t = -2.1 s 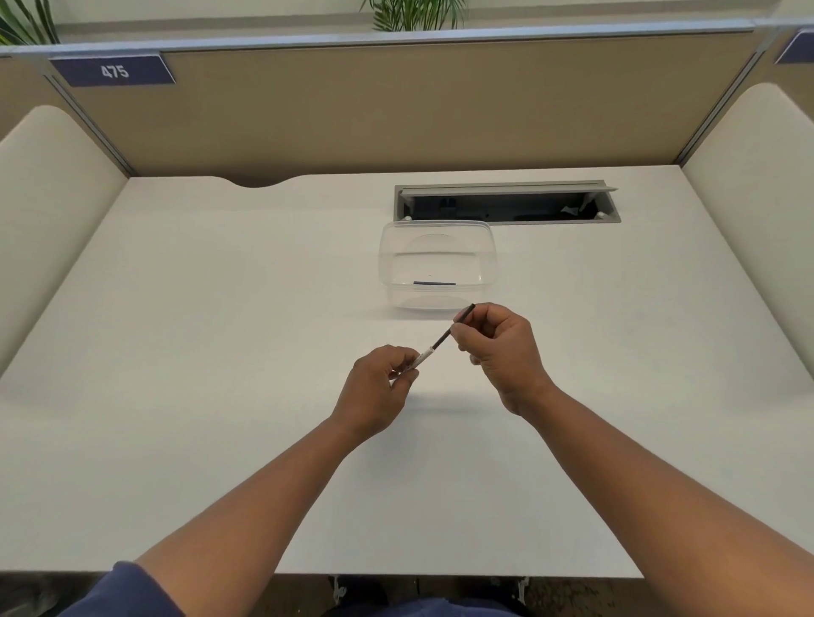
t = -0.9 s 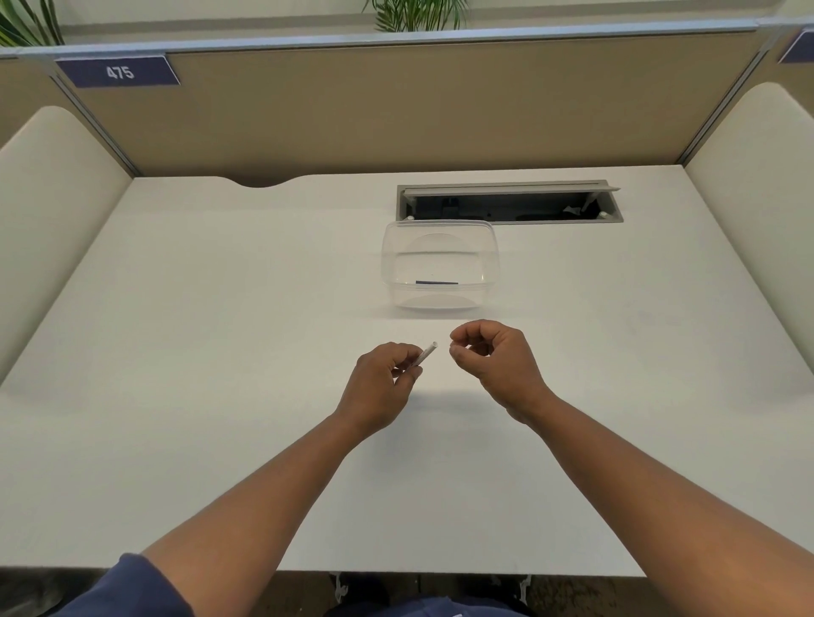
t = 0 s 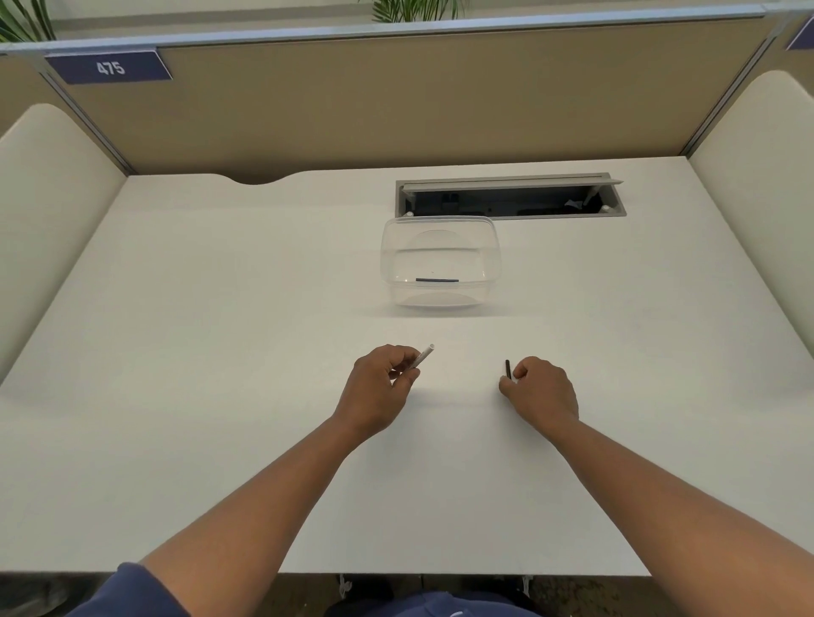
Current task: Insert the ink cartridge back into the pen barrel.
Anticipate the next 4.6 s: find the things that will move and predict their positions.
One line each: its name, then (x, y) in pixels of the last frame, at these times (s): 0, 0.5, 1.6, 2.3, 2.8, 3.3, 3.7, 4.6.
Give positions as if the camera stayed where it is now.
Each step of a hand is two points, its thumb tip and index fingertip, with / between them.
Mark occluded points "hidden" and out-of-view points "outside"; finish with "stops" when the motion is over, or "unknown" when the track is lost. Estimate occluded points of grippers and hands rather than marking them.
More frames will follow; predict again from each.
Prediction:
white pen barrel with black cap: (408, 366) (409, 367) (413, 367) (416, 368) (415, 367) (424, 366) (429, 368) (426, 374)
short black pen end piece: (509, 371) (483, 357) (459, 359) (462, 364) (463, 360) (461, 360) (458, 364) hidden
left hand: (412, 372)/(420, 363) (412, 374)/(420, 365) (405, 371)/(419, 358) (402, 373)/(427, 361) (419, 366)/(431, 362) (430, 364)/(436, 376) (439, 362)/(444, 380) (437, 369)/(434, 389)
right hand: (508, 382)/(516, 385) (489, 372)/(491, 376) (470, 365)/(461, 364) (460, 366)/(458, 364) (466, 365)/(459, 357) (468, 363)/(463, 353) (461, 364)/(461, 366) (453, 366)/(457, 385)

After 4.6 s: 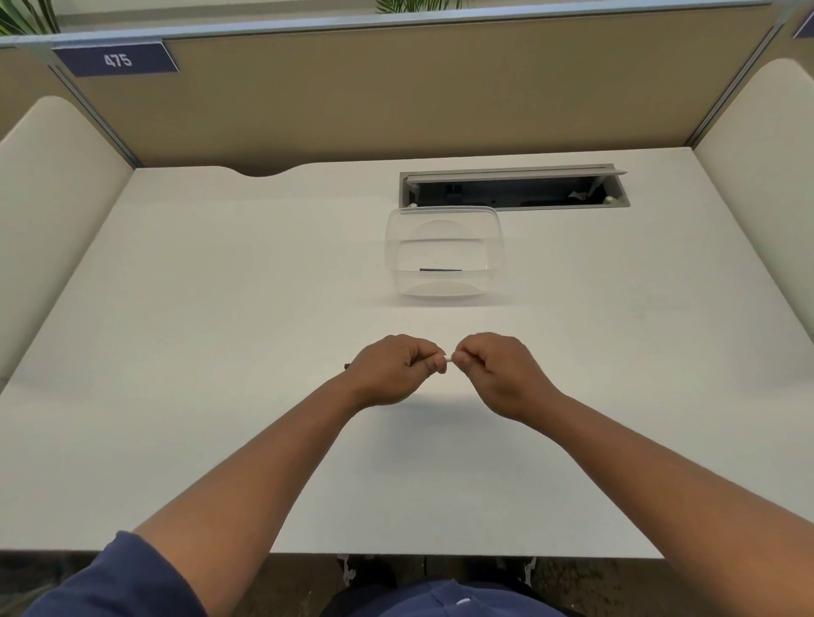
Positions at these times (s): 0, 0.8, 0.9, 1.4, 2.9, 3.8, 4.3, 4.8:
right hand: (457, 352)/(461, 371) (464, 354)/(463, 367) (465, 357)/(460, 375) (460, 359)/(459, 359) (467, 369)/(464, 385) (466, 360)/(467, 375) (462, 366)/(461, 362) (467, 356)/(466, 370)

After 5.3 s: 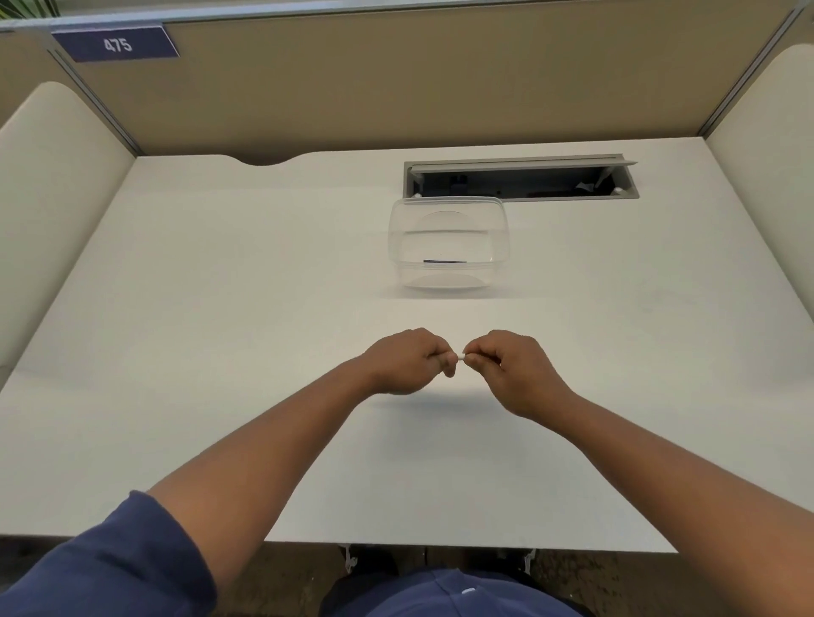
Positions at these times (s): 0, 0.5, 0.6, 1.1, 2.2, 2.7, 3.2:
short black pen end piece: hidden hidden hidden (478, 357) (492, 342) stops
left hand: (453, 354)/(453, 376) (460, 360)/(444, 373) (459, 360)/(441, 375) (443, 351)/(442, 346) (396, 342)/(409, 339) stops
right hand: (472, 355)/(467, 365) (482, 375)/(478, 382) (477, 371)/(475, 384) (481, 352)/(476, 361) (490, 344)/(483, 341) stops

